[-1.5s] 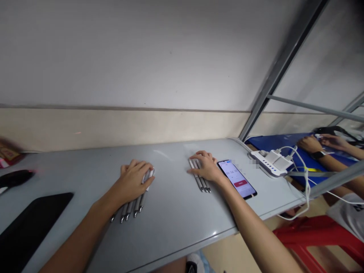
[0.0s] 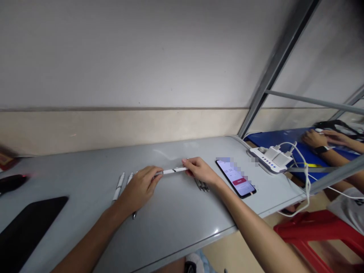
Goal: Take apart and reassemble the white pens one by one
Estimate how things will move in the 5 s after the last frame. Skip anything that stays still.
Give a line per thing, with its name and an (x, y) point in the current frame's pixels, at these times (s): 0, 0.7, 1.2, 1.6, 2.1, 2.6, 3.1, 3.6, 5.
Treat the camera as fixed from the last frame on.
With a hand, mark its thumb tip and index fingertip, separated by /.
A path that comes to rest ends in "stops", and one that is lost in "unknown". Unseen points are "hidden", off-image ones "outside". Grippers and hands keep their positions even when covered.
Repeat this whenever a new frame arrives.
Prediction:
left hand: (162, 176)/(164, 175) (157, 174)/(157, 181) (161, 174)/(163, 174) (162, 174)/(163, 176) (161, 174)/(164, 174) (156, 172)/(162, 170) (162, 176)/(164, 177) (158, 171)/(157, 171) (148, 175)/(154, 180)
right hand: (183, 161)/(189, 175) (177, 172)/(174, 170) (180, 168)/(179, 172) (180, 172)/(177, 166) (185, 171)/(179, 169) (189, 164)/(183, 163) (178, 174)/(174, 171) (181, 167)/(178, 168) (178, 171)/(174, 175)

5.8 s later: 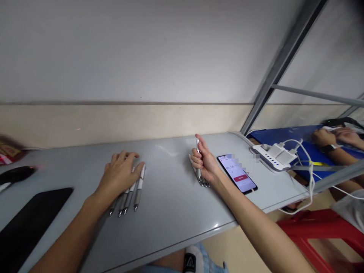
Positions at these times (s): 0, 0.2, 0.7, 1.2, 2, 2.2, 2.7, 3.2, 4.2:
white pen with grey grip: (198, 158) (198, 158) (197, 158) (191, 168) stops
white pen with grey grip: (139, 187) (139, 187) (138, 187) (140, 184) (140, 182) (140, 182) (141, 183) (139, 182) (168, 164)
white pen with grey grip: (131, 193) (131, 193) (133, 190) (132, 194) (129, 174) stops
white pen with grey grip: (125, 198) (125, 198) (126, 200) (124, 202) (121, 179) stops
white pen with grey grip: (114, 203) (114, 203) (120, 204) (120, 206) hidden hidden hidden hidden (110, 188)
left hand: (143, 163)/(139, 159) (141, 165)/(135, 159) (142, 175)/(141, 166) (143, 173)/(142, 167) (145, 174)/(140, 174) (143, 169)/(138, 166) (146, 172)/(141, 174) (144, 174)/(137, 181) (162, 169)/(164, 168)
right hand: (199, 142)/(195, 138) (198, 142)/(195, 137) (197, 143)/(195, 140) (186, 156)/(184, 153) (185, 168)/(186, 158) (186, 168)/(186, 157) (188, 162)/(187, 155) (188, 162)/(187, 156) (179, 159)/(180, 171)

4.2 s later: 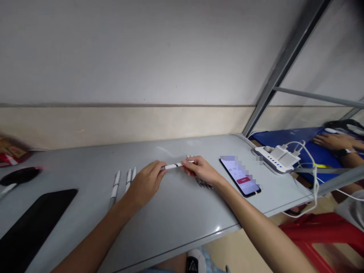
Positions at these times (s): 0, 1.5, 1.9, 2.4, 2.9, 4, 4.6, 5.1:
right hand: (183, 161)/(183, 173) (184, 167)/(182, 168) (183, 169)/(180, 168) (188, 163)/(182, 162) (192, 159)/(187, 158) (184, 164)/(183, 171) (184, 166)/(184, 169) (182, 169)/(181, 170)

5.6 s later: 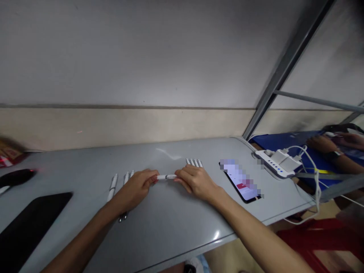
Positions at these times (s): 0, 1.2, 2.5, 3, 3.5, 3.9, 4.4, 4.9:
white pen with grey grip: (165, 177) (186, 165) (190, 185) stops
white pen with grey grip: (131, 176) (131, 176) (148, 179) (160, 176) (167, 172) (167, 173) (165, 170) (166, 169)
left hand: (157, 177)/(155, 187) (142, 174)/(140, 172) (158, 173)/(157, 172) (164, 179)/(166, 173) (163, 174)/(164, 175) (158, 175)/(159, 181) (157, 172)/(156, 179) (159, 174)/(161, 173)
right hand: (177, 182)/(175, 179) (184, 147)/(181, 145) (183, 162)/(183, 161) (174, 175)/(169, 161) (177, 168)/(184, 176) (178, 165)/(185, 180) (179, 165)/(177, 170) (179, 168)/(177, 168)

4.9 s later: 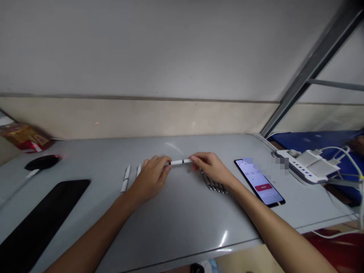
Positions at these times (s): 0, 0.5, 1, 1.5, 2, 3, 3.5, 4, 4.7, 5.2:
white pen with grey grip: (179, 162) (181, 167) (182, 159) (181, 161) (180, 165) (181, 164) (179, 164) (178, 166) (213, 156) (211, 156)
white pen with grey grip: (138, 171) (138, 171) (138, 171) (138, 171) (138, 171) (138, 171) (138, 171) (138, 171) (138, 171) (137, 190)
left hand: (171, 167)/(172, 166) (172, 168)/(172, 173) (169, 165)/(176, 161) (169, 166)/(174, 164) (173, 169)/(174, 171) (171, 168)/(174, 169) (171, 168)/(172, 171) (167, 168)/(166, 177) (151, 160)/(147, 158) (147, 166)/(140, 161)
right hand: (191, 162)/(188, 163) (190, 168)/(187, 168) (199, 157)/(194, 156) (195, 161)/(188, 158) (190, 161)/(184, 167) (191, 165)/(192, 166) (192, 162)/(193, 170) (187, 167)/(187, 167) (214, 137)/(211, 134) (212, 138)/(208, 134)

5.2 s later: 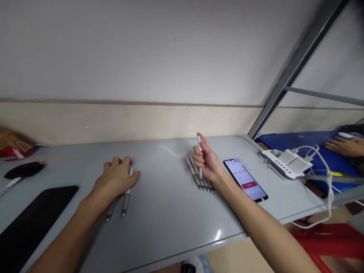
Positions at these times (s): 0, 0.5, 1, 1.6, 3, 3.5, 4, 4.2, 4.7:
white pen with grey grip: (200, 158) (199, 159) (192, 160) (185, 174) (190, 175) stops
white pen with grey grip: (127, 193) (131, 193) (133, 187) (137, 187) (154, 170) (167, 169) (170, 168) stops
white pen with grey grip: (110, 210) (123, 204) (124, 199) (129, 178) stops
left hand: (139, 170)/(132, 165) (141, 168)/(141, 168) (138, 165)/(136, 164) (143, 170)/(139, 165) (158, 170)/(152, 176) (166, 172)/(168, 171) (160, 170)/(160, 178) (159, 169)/(160, 176) (163, 171)/(163, 170)
right hand: (201, 141)/(198, 138) (200, 141)/(197, 139) (194, 145)/(189, 142) (179, 169)/(181, 156) (188, 156)/(186, 150) (177, 164)/(180, 173) (179, 162)/(184, 174) (180, 164)/(176, 165) (180, 165)/(179, 165)

